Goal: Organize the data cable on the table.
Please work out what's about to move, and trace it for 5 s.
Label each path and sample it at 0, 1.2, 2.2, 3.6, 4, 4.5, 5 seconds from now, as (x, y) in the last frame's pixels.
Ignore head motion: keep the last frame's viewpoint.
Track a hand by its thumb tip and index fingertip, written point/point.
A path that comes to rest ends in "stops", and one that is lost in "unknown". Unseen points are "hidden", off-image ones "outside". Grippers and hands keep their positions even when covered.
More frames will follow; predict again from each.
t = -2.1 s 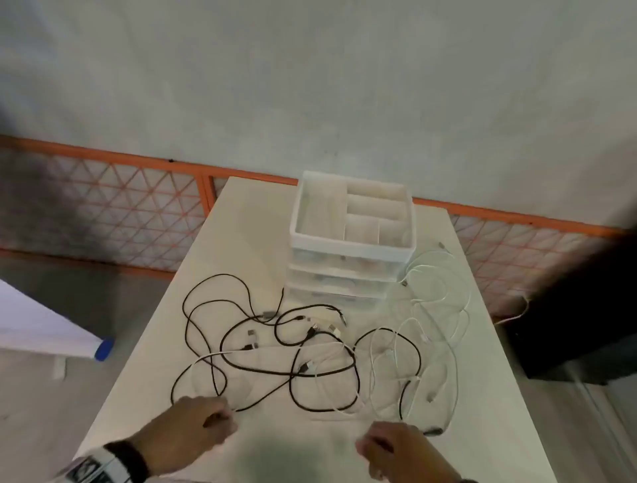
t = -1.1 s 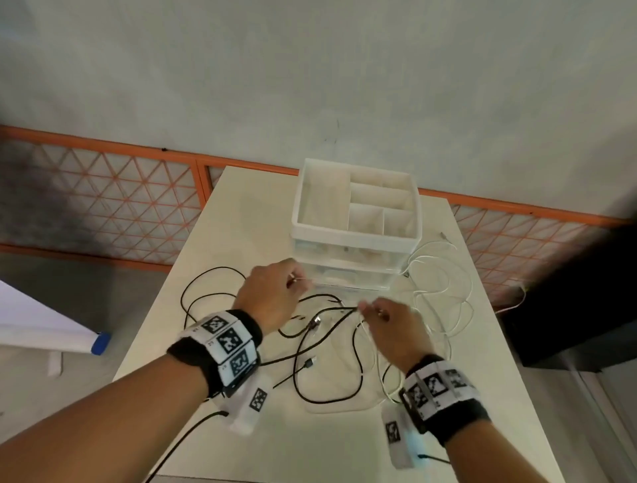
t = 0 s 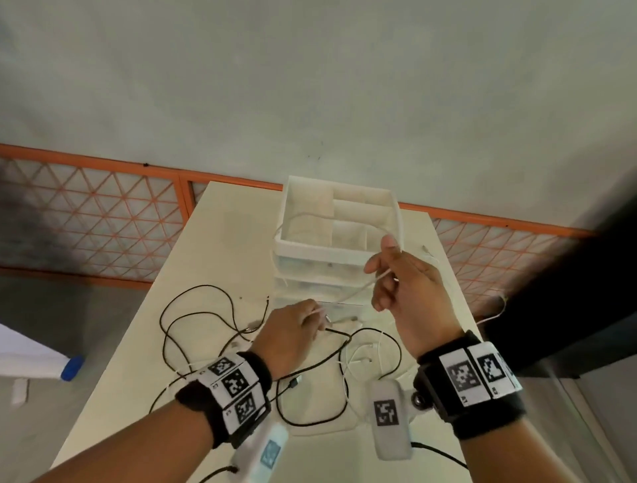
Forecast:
bunch of black and white data cables: (323, 329) (328, 352) (315, 330) (330, 322) (329, 325) (335, 325) (338, 318)
left hand: (322, 308)/(323, 329) (313, 331)/(316, 352) (278, 288)/(292, 295) (330, 287)/(328, 311) (285, 249)/(278, 272) (253, 253)/(256, 276) (268, 272)/(268, 295)
right hand: (388, 238)/(370, 269) (335, 367)/(327, 355) (356, 284)/(346, 287) (326, 314)/(326, 294) (429, 283)/(420, 293) (430, 258)/(424, 274) (440, 200)/(448, 202)

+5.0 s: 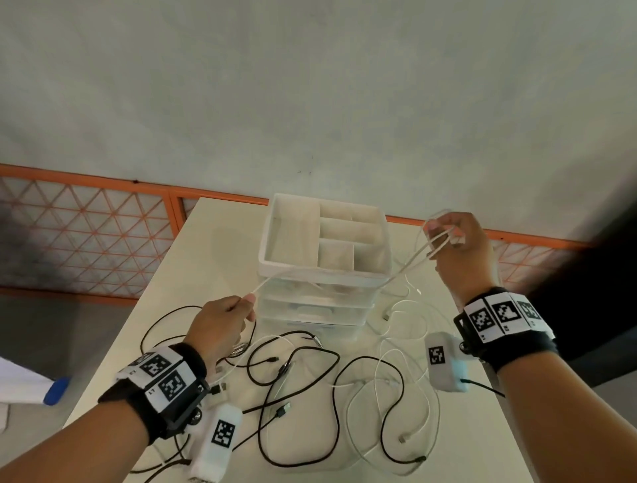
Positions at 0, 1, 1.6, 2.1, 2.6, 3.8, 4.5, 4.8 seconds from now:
bunch of black and white data cables: (323, 344) (315, 376) (304, 385) (301, 362) (309, 355) (321, 340) (321, 331) (320, 330)
left hand: (251, 294)/(250, 320) (286, 368)/(291, 394) (281, 373)/(261, 396) (290, 328)/(305, 351) (286, 328)/(290, 356) (268, 294)/(247, 324) (280, 288)/(251, 313) (288, 286)/(279, 320)
right hand: (427, 219)/(435, 221) (402, 323)/(394, 318) (294, 472)/(296, 459) (333, 327)/(326, 331) (394, 284)/(389, 282) (477, 215)/(463, 218) (472, 228)/(457, 235) (436, 249)/(446, 222)

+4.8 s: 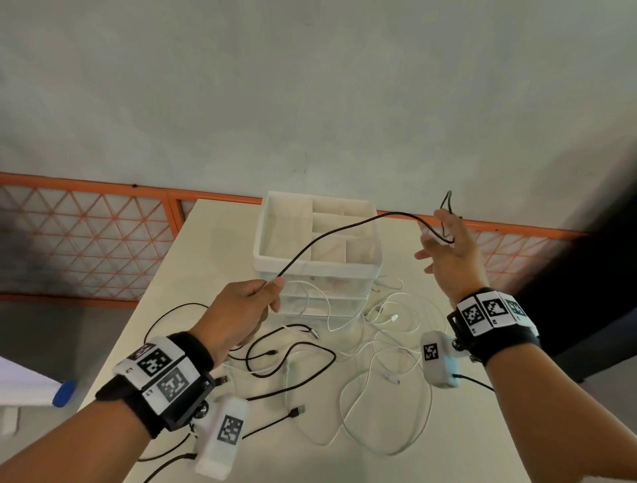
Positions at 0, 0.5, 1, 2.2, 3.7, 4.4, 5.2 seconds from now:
bunch of black and white data cables: (314, 319) (330, 331) (324, 345) (344, 332) (301, 318) (298, 327) (276, 350)
left hand: (281, 277)/(273, 309) (340, 298)/(325, 328) (286, 367)/(262, 388) (352, 337)/(357, 345) (260, 301)/(243, 329) (275, 284)/(253, 316) (256, 338)/(226, 362)
right hand: (424, 238)/(432, 212) (332, 329)/(341, 342) (401, 293)/(400, 266) (296, 385)/(303, 384) (405, 209)/(402, 217) (339, 324)/(345, 279) (356, 342)/(364, 320)

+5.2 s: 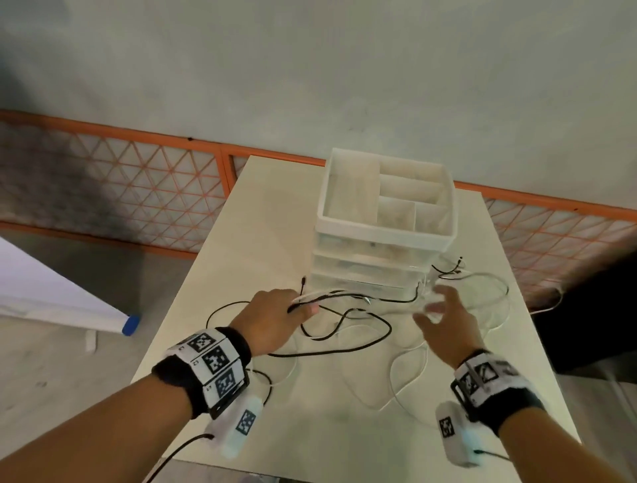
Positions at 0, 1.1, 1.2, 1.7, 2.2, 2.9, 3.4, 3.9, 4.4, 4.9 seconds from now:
bunch of black and white data cables: (338, 314) (351, 280) (356, 277) (380, 279) (381, 275) (384, 253) (383, 275) (377, 303) (362, 300) (368, 294)
left hand: (318, 300)/(289, 319) (298, 261)/(296, 276) (301, 245)/(296, 257) (320, 270)/(322, 286) (316, 266)/(317, 285) (375, 249)/(358, 263) (319, 301)/(297, 319) (384, 306)/(345, 315) (303, 312)/(293, 335) (330, 277)/(310, 301)
right hand: (415, 315)/(425, 294) (475, 208)/(468, 226) (453, 250)/(451, 269) (519, 204)/(492, 220) (488, 232)/(472, 228) (404, 309)/(414, 324) (467, 225)/(478, 213) (360, 331)/(365, 325) (376, 333)/(386, 288) (351, 374)/(353, 369)

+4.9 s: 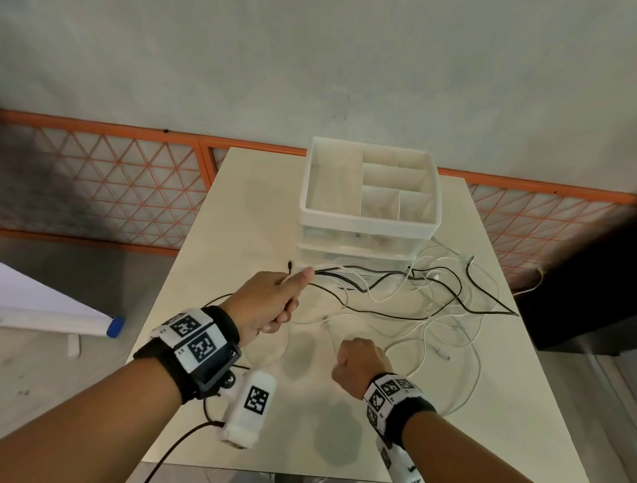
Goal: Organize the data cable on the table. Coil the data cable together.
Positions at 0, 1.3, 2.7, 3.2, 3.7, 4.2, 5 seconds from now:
bunch of black and white data cables: (353, 287) (369, 272) (354, 256) (358, 259) (380, 276) (388, 292) (412, 293)
left hand: (315, 271)/(295, 297) (305, 243)/(288, 260) (303, 213)/(308, 235) (320, 222)/(325, 238) (378, 266)/(345, 284) (347, 270)/(337, 291) (392, 281)/(393, 301)
right hand: (341, 366)/(343, 361) (497, 197)/(459, 219) (462, 210)/(452, 225) (445, 306)/(443, 274) (395, 274)/(401, 280) (477, 336)/(469, 332) (487, 336)/(484, 336)

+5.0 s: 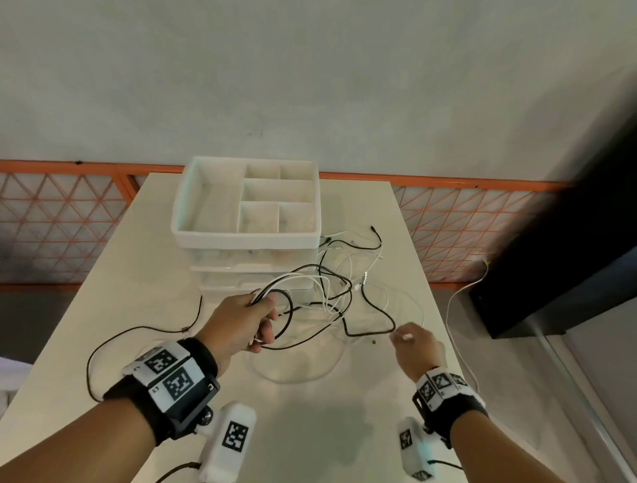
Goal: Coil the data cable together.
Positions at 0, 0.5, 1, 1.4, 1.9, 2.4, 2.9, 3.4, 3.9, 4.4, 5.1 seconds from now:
bunch of black and white data cables: (309, 304) (274, 269) (214, 271) (201, 269) (212, 254) (218, 281) (208, 244) (237, 293) (225, 254) (210, 243) (201, 250)
left hand: (274, 295)/(275, 316) (213, 206)/(210, 225) (197, 228)/(207, 255) (178, 244)/(191, 263) (125, 183)/(140, 209) (203, 265)/(180, 266) (204, 194)/(204, 216) (223, 277)/(213, 293) (183, 199)/(185, 210) (222, 226)/(215, 238) (212, 219)/(218, 222)
right hand: (396, 337)/(392, 338) (363, 214)/(350, 195) (243, 178)/(219, 177) (264, 147)/(243, 137) (327, 203)/(314, 203) (339, 160)/(327, 194) (214, 172)/(215, 221) (328, 184)/(311, 217) (369, 236)/(360, 262) (184, 259)/(203, 251) (213, 279)/(222, 244)

